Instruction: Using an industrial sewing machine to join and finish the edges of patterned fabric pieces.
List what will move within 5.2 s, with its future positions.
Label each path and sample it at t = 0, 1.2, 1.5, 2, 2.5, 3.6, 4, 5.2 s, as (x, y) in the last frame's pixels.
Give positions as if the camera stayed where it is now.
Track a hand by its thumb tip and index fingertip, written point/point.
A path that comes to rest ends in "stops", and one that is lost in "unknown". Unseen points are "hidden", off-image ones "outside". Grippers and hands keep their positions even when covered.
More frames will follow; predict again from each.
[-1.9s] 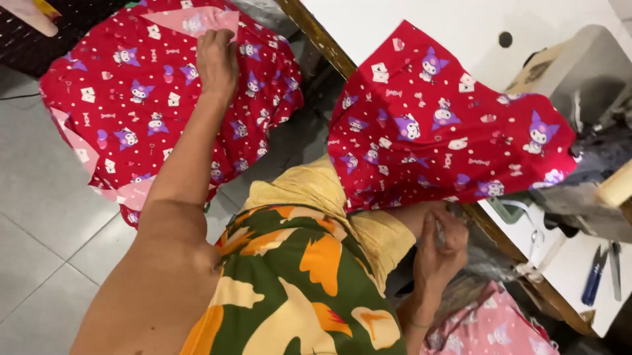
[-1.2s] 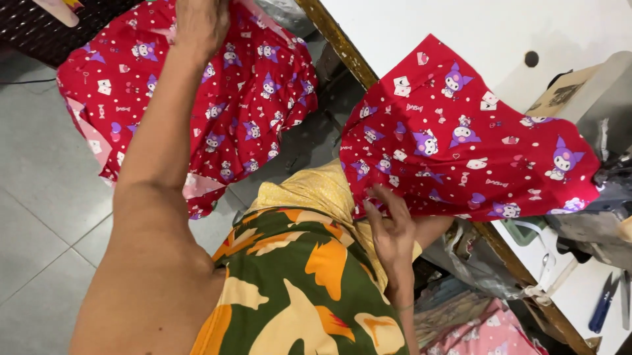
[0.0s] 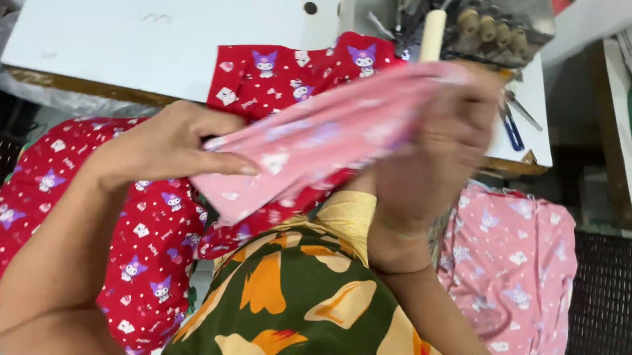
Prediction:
red cartoon-print fabric panel: (291, 84) (291, 84) (291, 84) (344, 160) (343, 158) (334, 155) (340, 136) (332, 130)
cartoon-print fabric panel with pink reverse: (326, 138) (342, 111) (346, 108) (339, 102) (339, 103) (315, 70) (311, 63) (309, 60)
left hand: (244, 175)/(241, 169) (424, 65)/(424, 57) (435, 56)/(433, 48) (420, 44)/(416, 38) (414, 53)/(404, 54) (407, 52)/(406, 47) (403, 60)/(404, 52) (394, 47)/(397, 41)
right hand: (451, 123)/(450, 89) (397, 105)/(397, 105) (385, 111)/(385, 110) (402, 103)/(403, 108) (400, 108)/(395, 120) (388, 107)/(411, 50) (394, 93)/(416, 42) (399, 89)/(414, 86)

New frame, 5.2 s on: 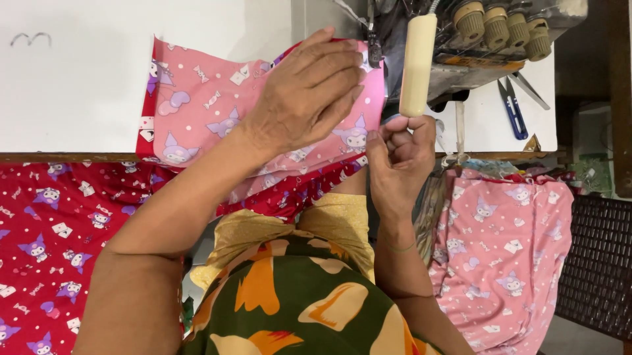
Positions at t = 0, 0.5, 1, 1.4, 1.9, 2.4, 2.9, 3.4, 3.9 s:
red cartoon-print fabric panel: (291, 192) (296, 204) (307, 204) (337, 212) (373, 184) (170, 172) (153, 143) (321, 244) (283, 238)
cartoon-print fabric panel with pink reverse: (242, 113) (242, 136) (240, 172) (257, 211) (293, 214) (287, 194) (268, 170) (264, 169) (255, 155)
left hand: (360, 88)/(365, 76) (333, 130)/(330, 117) (286, 206)/(282, 200) (320, 255)/(319, 247) (362, 276)/(376, 275) (357, 262)/(370, 261) (229, 180)/(199, 168) (111, 164)/(116, 163) (121, 158)/(110, 131)
right hand: (374, 130)/(393, 131) (360, 133)/(378, 128) (324, 202)/(330, 198) (333, 234)/(334, 224) (362, 231)/(360, 215) (355, 224)/(354, 213) (357, 219)/(363, 212) (359, 223)/(362, 217) (365, 212)/(365, 215)

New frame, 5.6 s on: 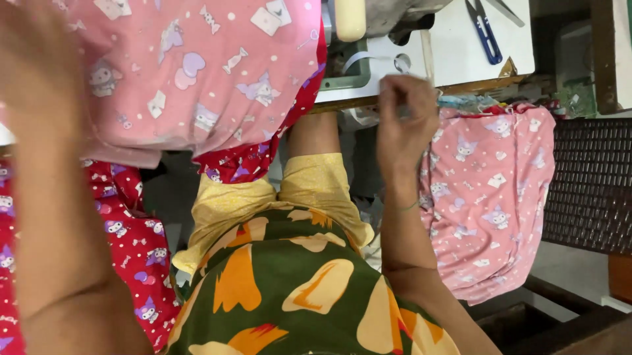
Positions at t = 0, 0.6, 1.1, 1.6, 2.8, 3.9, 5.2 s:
red cartoon-print fabric panel: (301, 99) (213, 172) (209, 176) (209, 176) (308, 106) (7, 72) (13, 56)
cartoon-print fabric panel with pink reverse: (193, 74) (151, 93) (144, 99) (144, 99) (160, 53) (182, 51) (190, 64)
white label ribbon: (373, 56) (368, 79) (373, 77) (342, 85) (313, 36) (327, 47) (376, 52)
left hand: (42, 20)/(31, 6) (352, 108)/(343, 81) (327, 111)/(331, 92) (330, 96)/(318, 70) (315, 27)/(306, 15) (340, 91)/(344, 89) (341, 106)/(347, 96)
right hand: (386, 83)/(386, 80) (375, 85)/(389, 81) (420, 67)/(426, 69) (352, 90)/(353, 78) (347, 36)/(355, 34) (369, 11)/(350, 20) (340, 93)/(340, 83)

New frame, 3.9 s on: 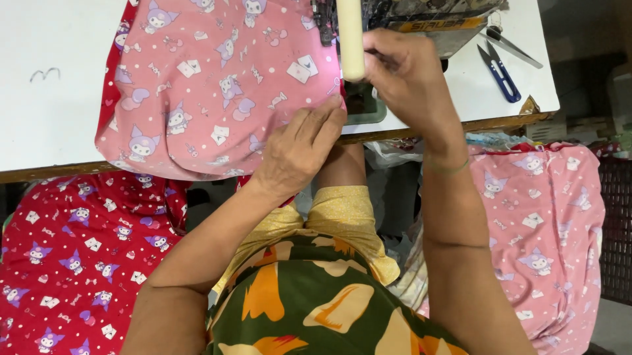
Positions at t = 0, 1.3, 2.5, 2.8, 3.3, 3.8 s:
red cartoon-print fabric panel: (109, 99) (114, 90) (99, 97) (97, 93) (86, 99) (86, 98)
cartoon-print fabric panel with pink reverse: (217, 84) (224, 95) (205, 91) (202, 88) (168, 95) (164, 99)
white label ribbon: (343, 87) (389, 92) stops
left hand: (336, 113)/(339, 112) (337, 126)/(341, 117) (325, 136)/(332, 125) (311, 125)/(324, 114) (283, 87)/(295, 58) (300, 55)/(268, 17)
right hand: (354, 53)/(341, 60) (342, 119)/(344, 111) (355, 120)/(353, 116) (345, 110)/(345, 110) (322, 52)/(334, 81) (423, 69)/(424, 73)

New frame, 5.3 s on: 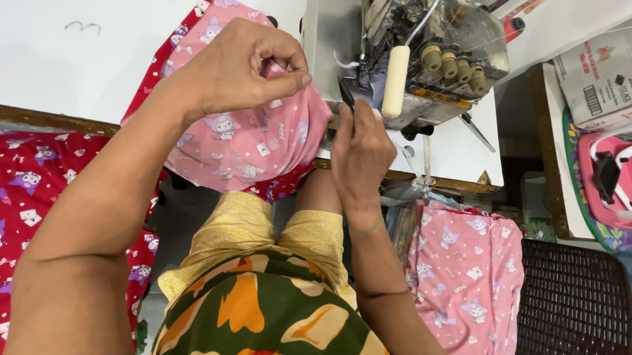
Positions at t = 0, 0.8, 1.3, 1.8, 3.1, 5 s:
red cartoon-print fabric panel: (158, 74) (291, 214) hidden hidden (219, 169) (261, 180)
cartoon-print fabric panel with pink reverse: (247, 123) (292, 190) (264, 225) (239, 256) (237, 226) (247, 230)
blue thread snips: (348, 97) (431, 159) stops
left hand: (304, 80)/(299, 86) (345, 170)/(331, 167) unknown
right hand: (346, 107)/(351, 104) (395, 183)/(392, 177) unknown

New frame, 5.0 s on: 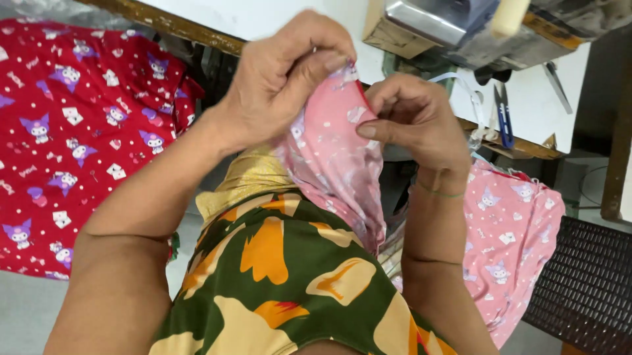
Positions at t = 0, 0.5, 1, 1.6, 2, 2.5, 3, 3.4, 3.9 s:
cartoon-print fabric panel with pink reverse: (336, 153) (421, 93) (391, 74) (387, 77) (370, 56) (379, 59) (390, 50) (391, 54) (370, 70)
right hand: (358, 131)/(373, 116) outside (461, 87)/(483, 92) (437, 76)/outside (440, 60)/outside (459, 52)/outside (459, 51)/(486, 44) (464, 38)/(487, 33) (404, 104)/(409, 100)

